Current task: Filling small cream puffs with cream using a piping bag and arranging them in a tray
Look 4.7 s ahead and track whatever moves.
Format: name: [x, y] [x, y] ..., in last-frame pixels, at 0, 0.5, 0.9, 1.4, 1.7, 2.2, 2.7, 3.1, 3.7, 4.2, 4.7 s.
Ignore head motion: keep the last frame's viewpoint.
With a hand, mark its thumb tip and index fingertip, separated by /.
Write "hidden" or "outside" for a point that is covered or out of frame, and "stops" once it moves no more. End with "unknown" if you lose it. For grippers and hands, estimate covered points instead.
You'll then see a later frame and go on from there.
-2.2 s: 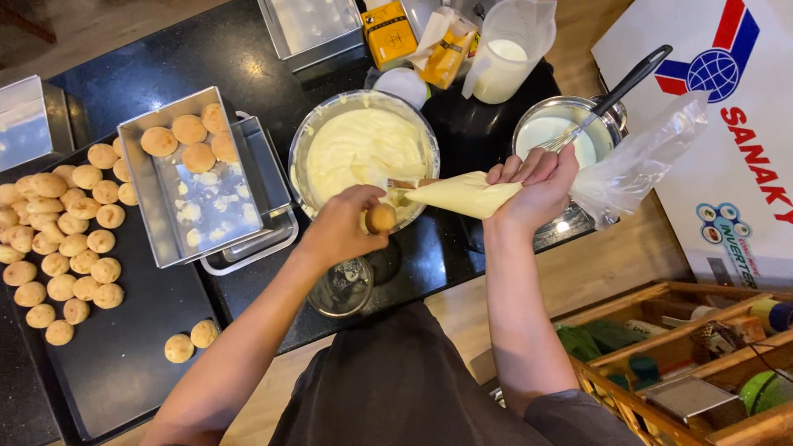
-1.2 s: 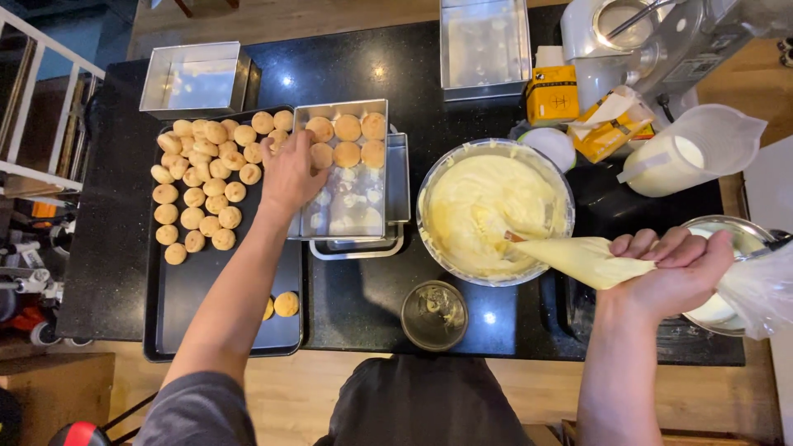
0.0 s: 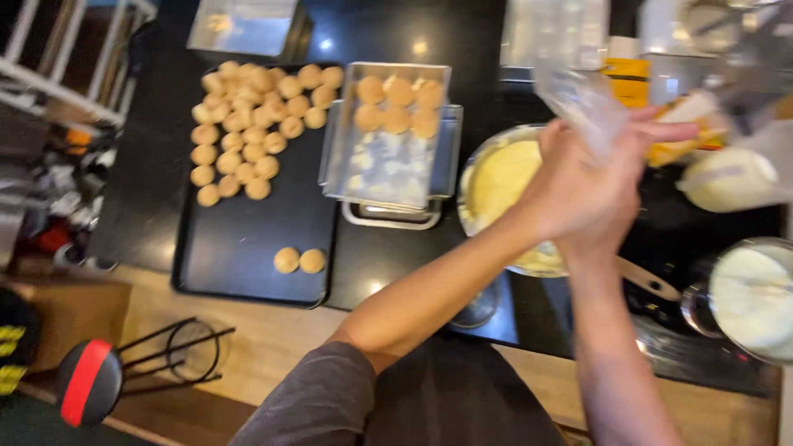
piping bag of cream: [592, 155] [619, 248] [636, 320] [651, 257] [639, 234] [644, 239] [650, 238] [655, 238] [670, 243] [715, 277] [713, 280]
small golden cream puff: [312, 260] [306, 258] [312, 261] [358, 217] [474, 208] [496, 213] [501, 210] [507, 209] [516, 212] [528, 239] [498, 238]
left hand: [629, 147]/[638, 134] [313, 249]/[301, 241] [314, 260]/[303, 252] [353, 222]/[347, 208] [456, 209]/[461, 180] [490, 235]/[491, 193] [503, 231]/[502, 190] [512, 229]/[511, 190] [521, 222]/[523, 196] [543, 255]/[543, 226] [507, 262]/[514, 241]
right hand: [562, 150]/[594, 134] [677, 225]/[615, 238] [678, 317]/[625, 293] [730, 251]/[670, 255] [718, 216]/[648, 239] [752, 221]/[665, 250] [751, 208]/[672, 242] [747, 204]/[675, 241] [750, 216]/[687, 250] outside/[745, 286] outside/[750, 287]

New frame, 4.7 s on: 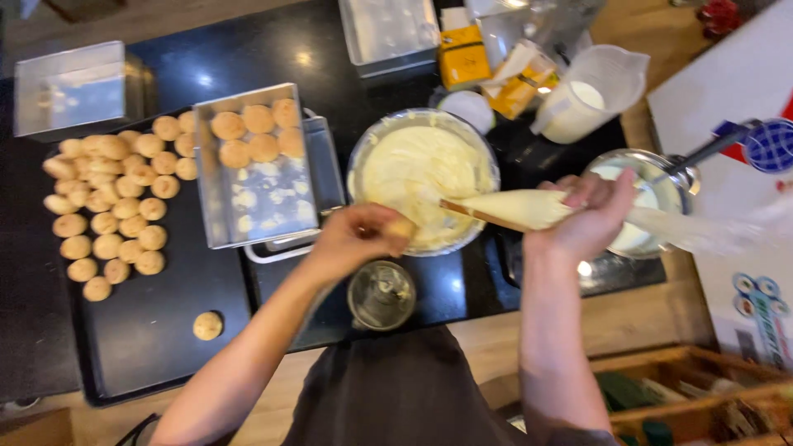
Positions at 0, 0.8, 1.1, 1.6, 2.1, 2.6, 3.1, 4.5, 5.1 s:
piping bag of cream: [570, 211] [550, 189] [549, 178] [522, 159] [482, 188] [511, 210] [511, 207] [517, 212] [546, 219]
small golden cream puff: [396, 232] [299, 167] stops
small golden cream puff: [207, 326] [207, 326] [206, 325] [205, 325] [338, 215] [392, 212] [398, 212] [407, 212] [422, 214]
left hand: [401, 255]/[404, 232] [284, 178]/[260, 160] [171, 295]/[159, 294] [201, 320]/[189, 322] [315, 222]/[322, 199] [380, 233]/[381, 198] [390, 232]/[389, 196] [403, 233]/[399, 198] [422, 225]/[421, 201]
right hand: [634, 175]/[597, 207] [611, 157]/[580, 193] [568, 159]/[573, 187] [570, 129]/[551, 167] [546, 145]/[502, 194] [600, 165]/[538, 214] [577, 149]/[541, 204] [574, 156]/[547, 210] [600, 172]/[568, 210]

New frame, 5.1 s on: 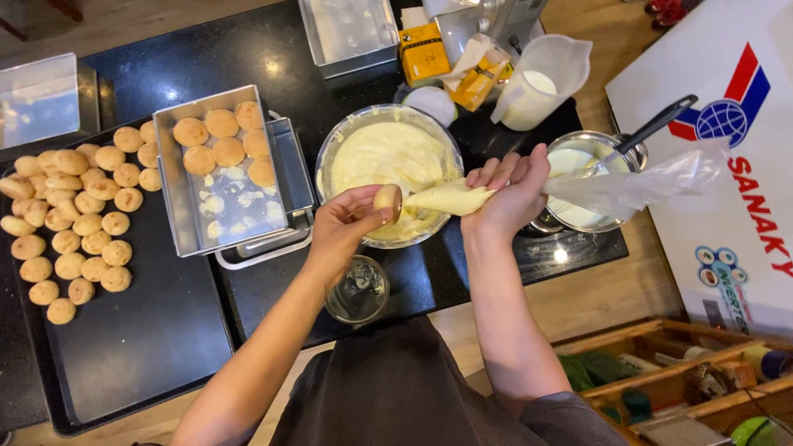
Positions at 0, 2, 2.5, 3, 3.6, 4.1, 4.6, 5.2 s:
piping bag of cream: [502, 195] hidden [446, 178] [394, 191] [433, 199] [443, 201] stops
small golden cream puff: [388, 203] [229, 178] stops
small golden cream puff: [116, 253] [106, 250] [156, 230] [294, 218] [341, 215] [358, 213] [363, 213] [366, 214]
left hand: [386, 212]/[384, 189] [112, 248]/[107, 247] [142, 238]/[143, 227] [269, 232]/[282, 201] [346, 234]/[336, 195] [367, 232]/[355, 194] [371, 230]/[361, 195] unknown

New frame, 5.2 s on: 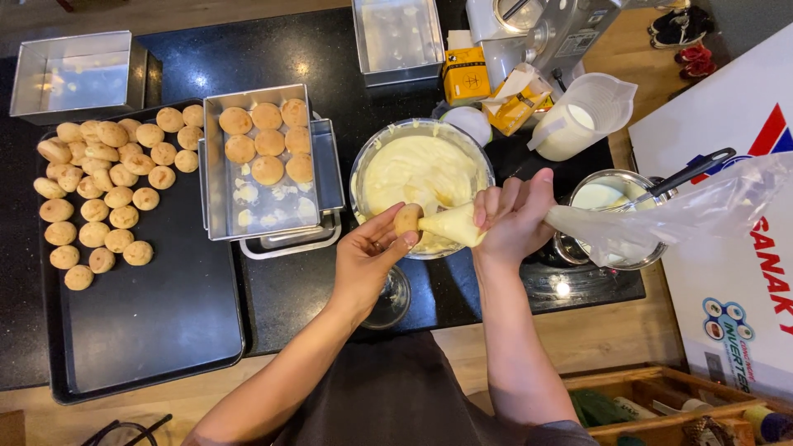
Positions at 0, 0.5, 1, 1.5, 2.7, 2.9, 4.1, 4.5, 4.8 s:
piping bag of cream: [493, 223] [492, 225] [510, 228] [536, 250] [539, 232] [530, 230] [418, 287] [412, 267] [403, 277]
small golden cream puff: [406, 223] [406, 224] [415, 221] [429, 245] [295, 203] [238, 182] [238, 175] stops
right hand: [549, 169]/[524, 213] [544, 171]/[523, 209] [585, 193]/[551, 228] [627, 222]/[588, 255] [607, 199]/[573, 234] [595, 195]/[561, 230] [364, 296]/[370, 279] [384, 293]/[390, 257] [481, 184]/[480, 170]

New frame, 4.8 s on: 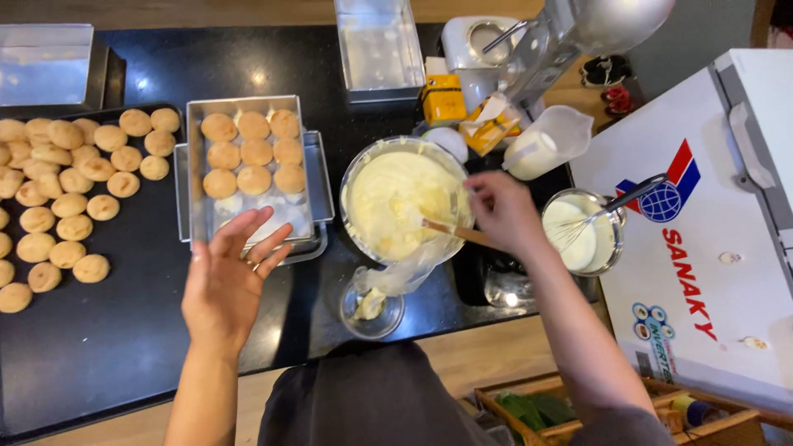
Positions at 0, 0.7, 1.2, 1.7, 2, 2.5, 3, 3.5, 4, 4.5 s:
white paper tissue: [491, 111] [484, 64] [503, 58] [362, 175] [383, 214] [152, 378] [280, 286] [312, 332] [339, 293] [245, 396]
left hand: [194, 242]/[254, 214] [230, 206]/[315, 162] [267, 162]/[350, 121] [175, 243]/[277, 118] [16, 354]/[163, 196] outside/[77, 318] outside/[12, 399] outside/[235, 324] [233, 394]/[261, 306] [287, 366]/[147, 326]
right hand: [472, 197]/[470, 184] [510, 65]/[511, 65] [507, 59]/[520, 63] [372, 180]/[373, 175] [380, 206]/[386, 197] [168, 394]/[170, 376] [285, 279]/[291, 306] [310, 262]/[327, 299] [376, 218]/[362, 267] [253, 398]/[258, 390]

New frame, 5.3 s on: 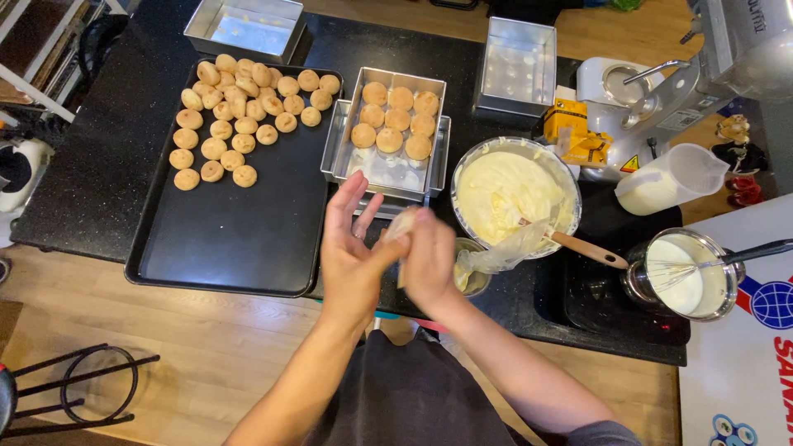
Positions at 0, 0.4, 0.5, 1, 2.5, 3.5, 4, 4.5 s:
piping bag of cream: [489, 259] [489, 259] [489, 259] [489, 259] [497, 254] [474, 275] [428, 272] [420, 253]
white paper tissue: [400, 227] [368, 242] [377, 249] [561, 295] hidden hidden [554, 281] [554, 281]
clear tall glass: [468, 268] [468, 268] [468, 268] [468, 268] [468, 268] [468, 268] [440, 257] [420, 251]
left hand: [398, 236]/[355, 173] [399, 234]/[343, 165] [400, 245]/[348, 167] [394, 238]/[394, 224] [475, 262]/[469, 252] [400, 252]/[409, 262] [394, 236]/[403, 242] [386, 226]/[395, 230]
right hand: [424, 210]/[400, 237] [390, 230]/[371, 230] [397, 237]/[379, 233] [561, 297]/[578, 297] [535, 246]/[550, 215] [546, 283]/[535, 291] [474, 278]/[472, 268] [458, 261]/[453, 253]

